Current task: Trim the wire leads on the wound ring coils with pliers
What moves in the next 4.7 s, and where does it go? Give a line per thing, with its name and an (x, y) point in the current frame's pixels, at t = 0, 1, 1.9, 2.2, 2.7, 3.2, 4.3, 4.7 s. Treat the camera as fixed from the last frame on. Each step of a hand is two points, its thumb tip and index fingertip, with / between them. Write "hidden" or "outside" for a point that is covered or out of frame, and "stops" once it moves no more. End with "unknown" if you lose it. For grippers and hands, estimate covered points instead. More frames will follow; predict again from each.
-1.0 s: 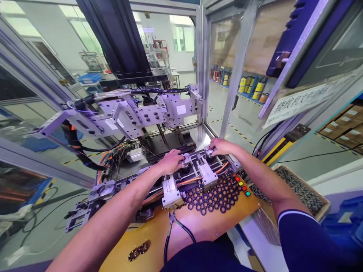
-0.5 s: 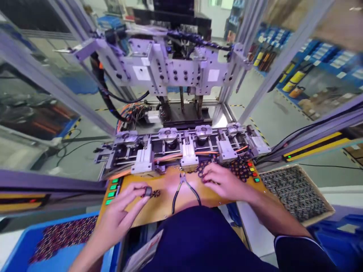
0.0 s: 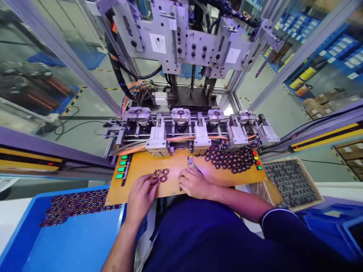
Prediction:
bare black ring core: hidden (183, 180) (135, 107) (137, 110) stops
bare black ring core: hidden hidden hidden hidden hidden hidden (187, 179) (174, 173)
left hand: (157, 184)/(155, 182) (182, 185)/(184, 175) (170, 177)/(158, 161) (169, 175)/(160, 161) (170, 176)/(160, 162) (171, 178)/(159, 163) (188, 184)/(189, 173) (175, 179)/(173, 165)
right hand: (180, 183)/(180, 181) (186, 187)/(183, 182) (137, 111)/(136, 113) (139, 111)/(140, 114) (144, 115)/(144, 117) (210, 148)/(203, 140) (191, 185)/(188, 181) (177, 177)/(174, 176)

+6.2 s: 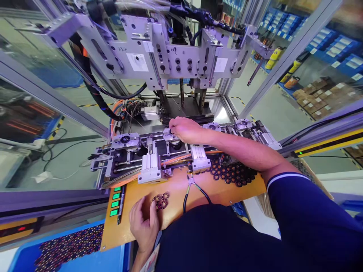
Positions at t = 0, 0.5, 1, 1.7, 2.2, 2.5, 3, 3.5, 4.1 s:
bare black ring core: hidden hidden (220, 178) (200, 212) (214, 125) (211, 125) stops
left hand: (154, 202)/(146, 197) (155, 203)/(148, 198) (163, 214)/(155, 206) (203, 218)/(200, 205) (157, 205)/(145, 198) (153, 204)/(141, 197) (153, 203)/(143, 196) (154, 203)/(144, 197) (165, 213)/(162, 205)
right hand: (176, 133)/(176, 135) (181, 136)/(178, 137) (222, 184)/(219, 179) (205, 221)/(202, 218) (216, 130)/(213, 131) (213, 127)/(210, 129) (215, 127)/(210, 129) (219, 134)/(209, 131) (240, 185)/(240, 184)

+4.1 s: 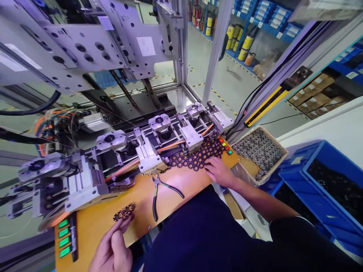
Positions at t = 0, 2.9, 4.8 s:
bare black ring core: (205, 164) (194, 108) hidden
right hand: (204, 170)/(205, 168) (203, 112)/(192, 110) unknown

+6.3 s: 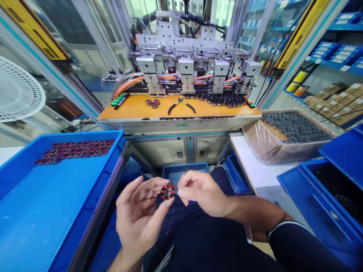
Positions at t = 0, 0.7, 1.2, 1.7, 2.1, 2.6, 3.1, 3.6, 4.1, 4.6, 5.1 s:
wound ring coil with red wire: (167, 192) (170, 179) (174, 186) (188, 193) (194, 197) (179, 172) (182, 175) (174, 178) (175, 177) (174, 177) (183, 188)
left hand: (169, 199)/(141, 177) (172, 189)/(167, 173) (174, 193)/(174, 179) (176, 180)/(186, 175) (188, 183)/(198, 190) (171, 161)/(184, 163) (185, 195)/(173, 160) (178, 184)/(174, 170) (177, 185)/(174, 170) (176, 182)/(175, 168) (179, 193)/(181, 176)
right hand: (175, 200)/(181, 194) (175, 181)/(182, 182) (178, 178)/(184, 176) (186, 179)/(188, 182) (195, 175)/(195, 181) (182, 181)/(183, 169) (183, 182)/(183, 176) (188, 181)/(183, 167) (180, 178)/(184, 182) (185, 176)/(190, 180) (173, 184)/(175, 185)

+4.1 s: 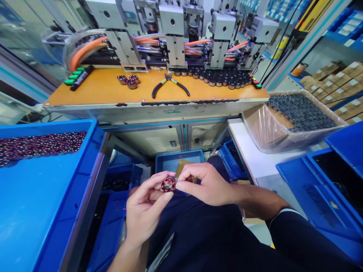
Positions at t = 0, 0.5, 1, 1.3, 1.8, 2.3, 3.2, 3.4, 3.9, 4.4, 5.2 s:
wound ring coil with red wire: (168, 184) (168, 185) (180, 201) (174, 199) (172, 203) (172, 207) (168, 209) (164, 209) (167, 213) (170, 208) (170, 198)
left hand: (172, 191)/(167, 175) (170, 191)/(167, 173) (175, 205)/(176, 185) (172, 204)/(177, 187) (169, 209)/(168, 193) (167, 216)/(170, 200) (166, 222)/(171, 202) (161, 223)/(172, 201) (161, 226)/(175, 204) (171, 218)/(174, 199) (170, 220)/(166, 209)
right hand: (176, 188)/(180, 190) (181, 184)/(188, 187) (166, 199)/(169, 197) (164, 193)/(171, 193) (174, 193)/(178, 193) (178, 197)/(178, 202) (182, 215)/(184, 214) (187, 201)/(182, 194) (179, 214)/(178, 207) (177, 209)/(178, 203) (182, 197)/(182, 197)

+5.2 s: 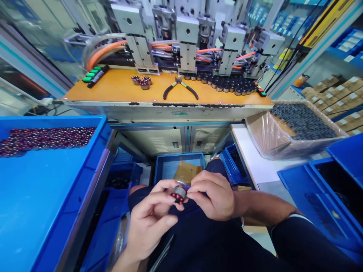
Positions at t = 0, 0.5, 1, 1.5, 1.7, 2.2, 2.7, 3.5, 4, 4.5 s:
wound ring coil with red wire: (179, 195) (185, 209) (181, 200) (184, 196) (181, 193) (180, 198) (177, 195) (174, 187) (172, 189) (178, 184)
left hand: (178, 216)/(175, 205) (176, 209)/(188, 203) (163, 238)/(165, 219) (183, 205)/(187, 195) (179, 218)/(174, 203) (176, 205)/(183, 195) (157, 188)/(182, 186) (174, 195)/(164, 185) (171, 199)/(166, 188) (172, 193)/(167, 179)
right hand: (190, 195)/(190, 195) (194, 210)/(195, 211) (194, 194)/(193, 197) (195, 197)/(195, 198) (196, 189)/(194, 192) (191, 201)/(190, 201) (181, 191)/(182, 192) (182, 183)/(186, 185) (171, 204)/(169, 194) (183, 188)/(185, 178)

